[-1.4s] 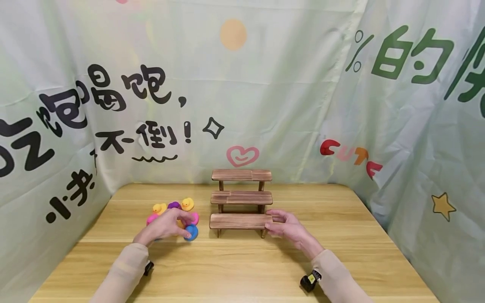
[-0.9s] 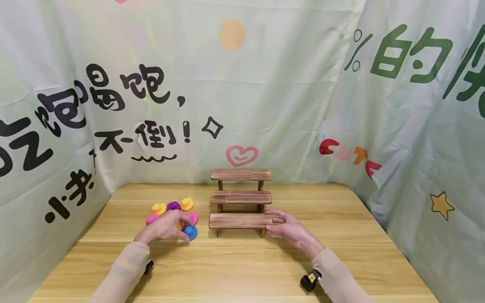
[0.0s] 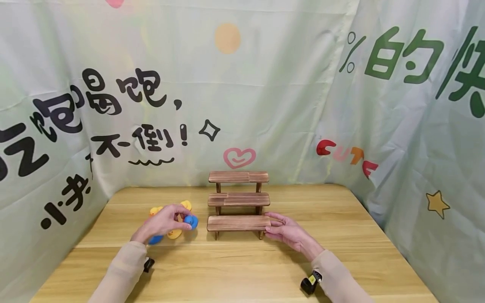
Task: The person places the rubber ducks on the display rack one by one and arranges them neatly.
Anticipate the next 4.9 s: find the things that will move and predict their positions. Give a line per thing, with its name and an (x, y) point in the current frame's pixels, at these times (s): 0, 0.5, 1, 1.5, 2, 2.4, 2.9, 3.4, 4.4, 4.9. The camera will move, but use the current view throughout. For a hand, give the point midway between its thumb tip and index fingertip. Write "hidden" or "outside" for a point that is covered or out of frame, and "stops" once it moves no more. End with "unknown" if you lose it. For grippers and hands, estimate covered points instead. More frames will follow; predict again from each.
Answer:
blue rubber duck: (191, 222) (196, 211) (203, 201) (211, 190) (223, 179) (232, 175) (240, 173) (246, 172) (254, 173) (254, 174)
left hand: (196, 224) (200, 213) (208, 202) (216, 190) (228, 177) (238, 174) (246, 171) (253, 170) (260, 171) (261, 171)

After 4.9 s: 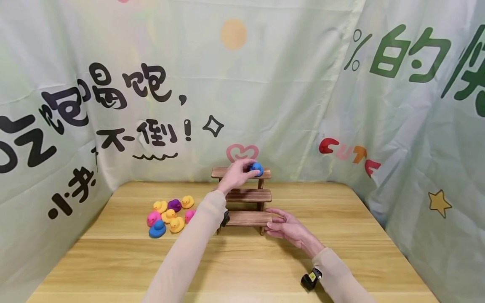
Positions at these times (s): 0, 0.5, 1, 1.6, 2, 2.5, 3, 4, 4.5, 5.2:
left hand: (263, 168) (264, 168) (258, 161) (247, 164) (239, 169) (227, 180) (213, 189) (184, 215) (181, 224) (180, 228)

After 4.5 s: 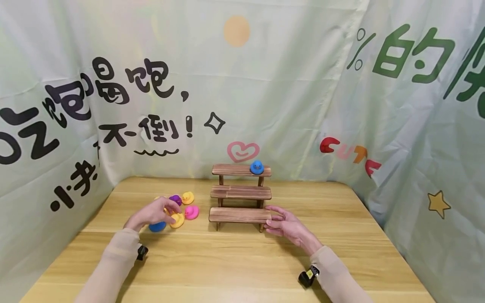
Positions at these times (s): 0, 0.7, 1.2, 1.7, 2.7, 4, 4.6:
yellow rubber duck: (177, 221) (177, 222) (177, 219) (178, 211) (189, 197) (210, 177) (221, 174)
left hand: (181, 220) (180, 224) (180, 221) (181, 214) (194, 196) (213, 176) (225, 172)

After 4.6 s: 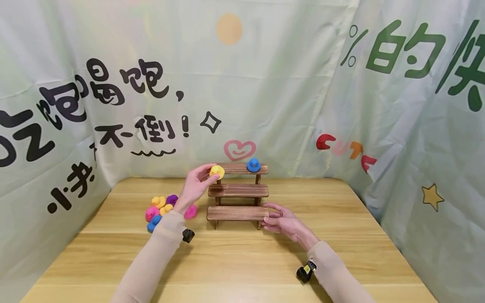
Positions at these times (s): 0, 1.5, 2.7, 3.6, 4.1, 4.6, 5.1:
yellow rubber duck: (217, 173) (234, 165) (238, 165) stops
left hand: (222, 171) (241, 163) (245, 164) (245, 163) (244, 163) (239, 159) (232, 164)

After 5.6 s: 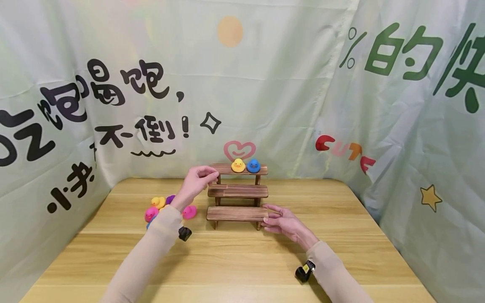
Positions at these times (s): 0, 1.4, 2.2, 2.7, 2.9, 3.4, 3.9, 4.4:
blue rubber duck: (149, 225) (149, 225) (149, 225) (156, 227) (156, 228) (158, 229) (165, 225) (170, 212)
left hand: (222, 174) (181, 201) (163, 220) (162, 225) (163, 227) (165, 230) (169, 224) (175, 213)

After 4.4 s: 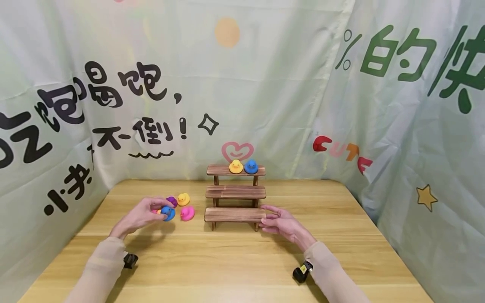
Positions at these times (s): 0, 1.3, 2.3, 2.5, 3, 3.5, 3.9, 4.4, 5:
blue rubber duck: (167, 213) (185, 196) (197, 180) (201, 177) (207, 169) (214, 166) (217, 166) stops
left hand: (173, 215) (191, 194) (203, 178) (206, 175) (212, 166) (219, 163) (223, 162) stops

